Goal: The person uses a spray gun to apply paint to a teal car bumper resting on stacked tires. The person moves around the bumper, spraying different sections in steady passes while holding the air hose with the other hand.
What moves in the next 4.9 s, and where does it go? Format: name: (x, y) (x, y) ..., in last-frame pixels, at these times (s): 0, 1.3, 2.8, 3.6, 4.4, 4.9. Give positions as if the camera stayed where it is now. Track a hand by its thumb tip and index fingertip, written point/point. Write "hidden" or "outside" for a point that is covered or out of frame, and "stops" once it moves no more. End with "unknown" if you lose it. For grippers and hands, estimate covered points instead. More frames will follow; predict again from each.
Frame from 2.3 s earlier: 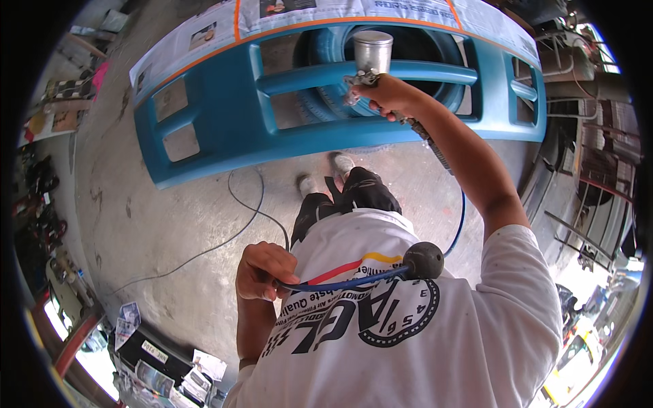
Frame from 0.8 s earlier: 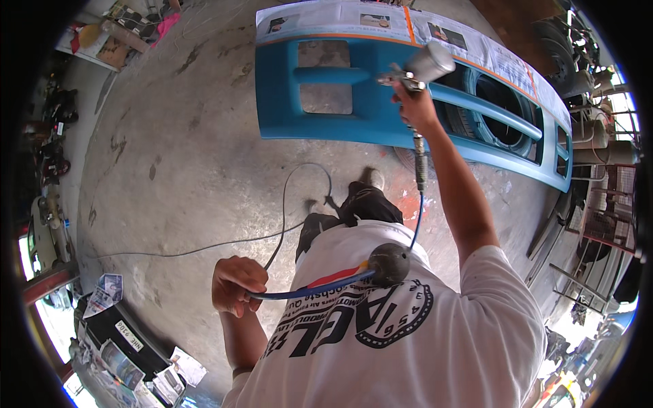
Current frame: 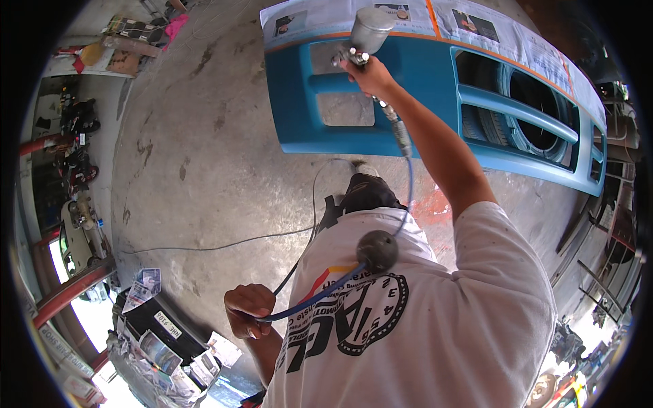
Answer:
metal spray gun with paint cup: (363, 48) (363, 30) (315, 45) (334, 86) (252, 189) (295, 254)
blue air hose with black ball filter: (321, 296) (344, 264) (163, 196) (161, 207) (215, 228) (257, 277)
left hand: (256, 336)/(261, 310) (263, 297)/(279, 269) (125, 196)/(136, 187) (124, 191)/(134, 183) (251, 181)/(253, 178) (287, 237)/(289, 235)
right hand: (340, 64)/(347, 65) (344, 44)/(349, 48) (307, 66)/(319, 52) (315, 106)/(333, 97) (227, 211)/(239, 195) (267, 266)/(280, 256)

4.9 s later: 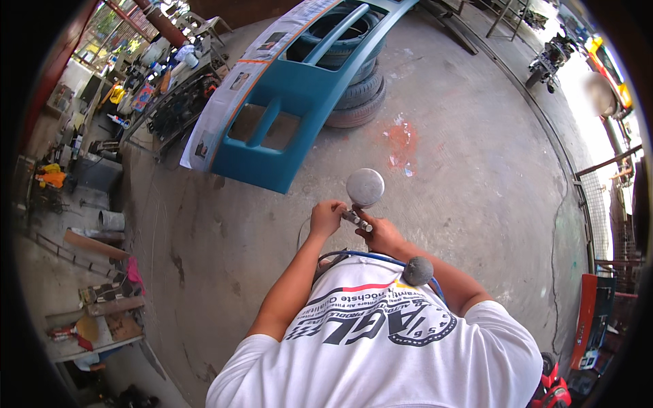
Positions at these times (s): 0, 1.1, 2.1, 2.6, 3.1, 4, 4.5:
metal spray gun with paint cup: (361, 202) (336, 201) (396, 100) (412, 64) (428, 37) (443, 10) outside
blue air hose with black ball filter: (367, 255) (323, 267) (386, 219) (398, 172) (409, 111) (437, 57) (438, 37)
left hand: (344, 205)/(344, 207) (291, 252)/(298, 266) (357, 209)/(360, 222) (375, 176)/(376, 186) (388, 110)/(388, 119) (429, 58)/(431, 64) (428, 35)/(429, 41)
right hand: (359, 232)/(355, 212) (326, 222)/(326, 206) (389, 113)/(389, 105) (407, 71)/(406, 71) (424, 40)/(427, 47) (443, 12)/(445, 17) (446, 1)/(448, 6)

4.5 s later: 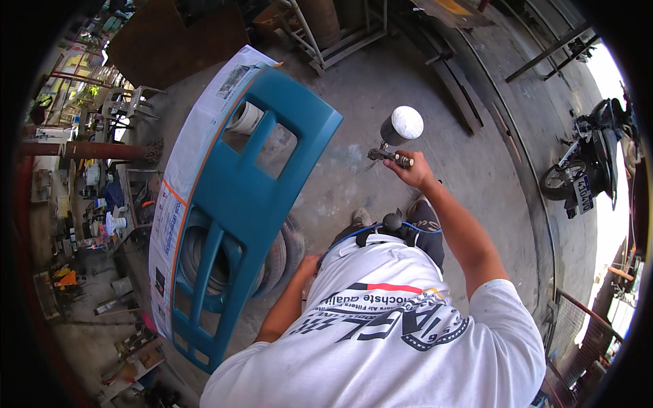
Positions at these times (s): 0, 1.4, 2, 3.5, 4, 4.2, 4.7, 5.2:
metal spray gun with paint cup: (395, 142) (310, 27) (299, 23) (301, 309) (284, 364) (274, 372) (260, 403) outside
blue air hose with black ball filter: (355, 234) (401, 91) (395, 71) (427, 293) (384, 364) (345, 391) outside outside
left hand: (324, 254)/(324, 264) (433, 174)/(431, 177) (460, 144)/(468, 148) (457, 294)/(456, 287) (397, 365)/(401, 367) (353, 394)/(353, 396) (280, 402)/(266, 407) outside
right hand: (386, 163)/(394, 163) (314, 36)/(316, 40) (306, 33)/(305, 36) (318, 321)/(321, 317) (296, 373)/(298, 371) (289, 382)/(287, 378) outside/(261, 404) outside

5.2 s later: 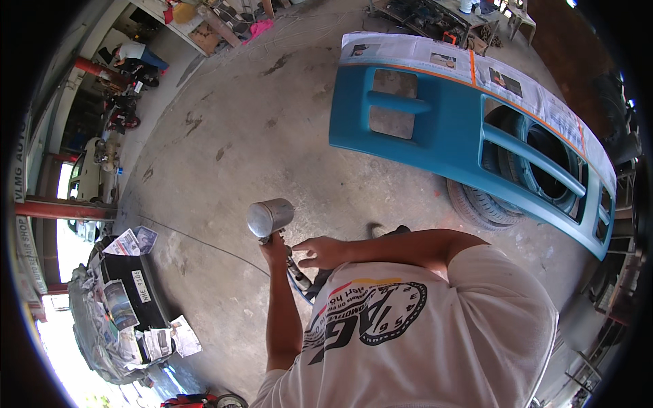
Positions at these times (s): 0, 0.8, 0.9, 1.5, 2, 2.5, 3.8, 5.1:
metal spray gun with paint cup: (271, 224) (283, 160) (286, 162) (291, 132) (296, 93) (299, 70) (293, 111) (297, 106)
blue air hose with black ball filter: (302, 292) (278, 144) (280, 147) (248, 165) (255, 145) (260, 134) (248, 162) (241, 150)
left hand: (275, 227)/(279, 229) (279, 164)/(284, 157) (281, 164)/(285, 158) (285, 134)/(288, 132) (291, 96)/(292, 98) (294, 73)/(293, 79) (286, 117)/(286, 114) (290, 110)/(287, 112)
right hand: (301, 267)/(295, 250) (296, 200)/(304, 201) (295, 202)/(304, 203) (301, 215)/(305, 222) (301, 216)/(305, 225) (301, 219)/(305, 227) (349, 253)/(350, 260) (331, 243)/(331, 251)

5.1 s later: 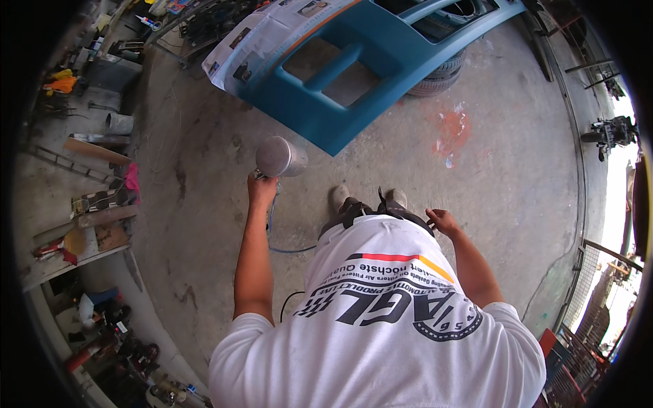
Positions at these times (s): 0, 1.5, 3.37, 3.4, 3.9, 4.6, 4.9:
metal spray gun with paint cup: (276, 161) (249, 107) (361, 73) (357, 71) (309, 42) (332, 30) (361, 46)
blue air hose with black ball filter: (286, 251) (268, 229) (388, 247) (393, 249) (478, 198) (484, 195) (485, 184)
left hand: (275, 171)/(273, 176) (247, 118)/(244, 130) (363, 297)/(368, 288) (369, 299)/(374, 289) (480, 292)/(475, 285) (485, 289)/(491, 282) (476, 273)/(483, 262)
right hand: (426, 210)/(428, 216) (422, 220)/(423, 228) (381, 93)/(368, 83) (377, 92)/(364, 83) (324, 54)/(318, 50) (347, 45)/(336, 39) (383, 57)/(371, 56)

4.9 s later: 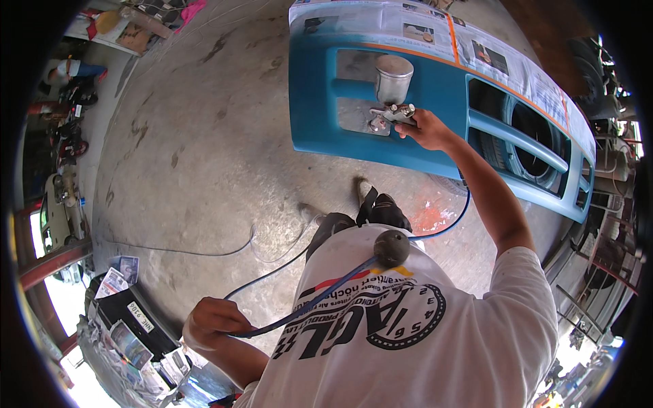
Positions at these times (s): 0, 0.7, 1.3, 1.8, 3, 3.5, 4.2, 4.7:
metal spray gun with paint cup: (392, 100) (409, 82) (432, 72) (399, 51) (506, 89) (432, 61) (528, 112) (437, 95)
blue air hose with black ball filter: (318, 297) (333, 297) (346, 301) (336, 306) (336, 285) (283, 277) (273, 256) (249, 262)
left hand: (240, 330)/(247, 331) (255, 334)/(258, 333) (264, 338)/(266, 333) (261, 363)/(267, 348) (246, 316)/(254, 317) (204, 299)/(205, 302) (202, 280)/(207, 273) (183, 271)/(185, 265)
right hand: (396, 127)/(392, 115) (409, 107)/(407, 91) (428, 94)/(429, 82) (382, 69)/(391, 55) (488, 87)/(499, 87) (409, 72)/(424, 67) (506, 111)/(519, 115) (412, 103)/(422, 103)

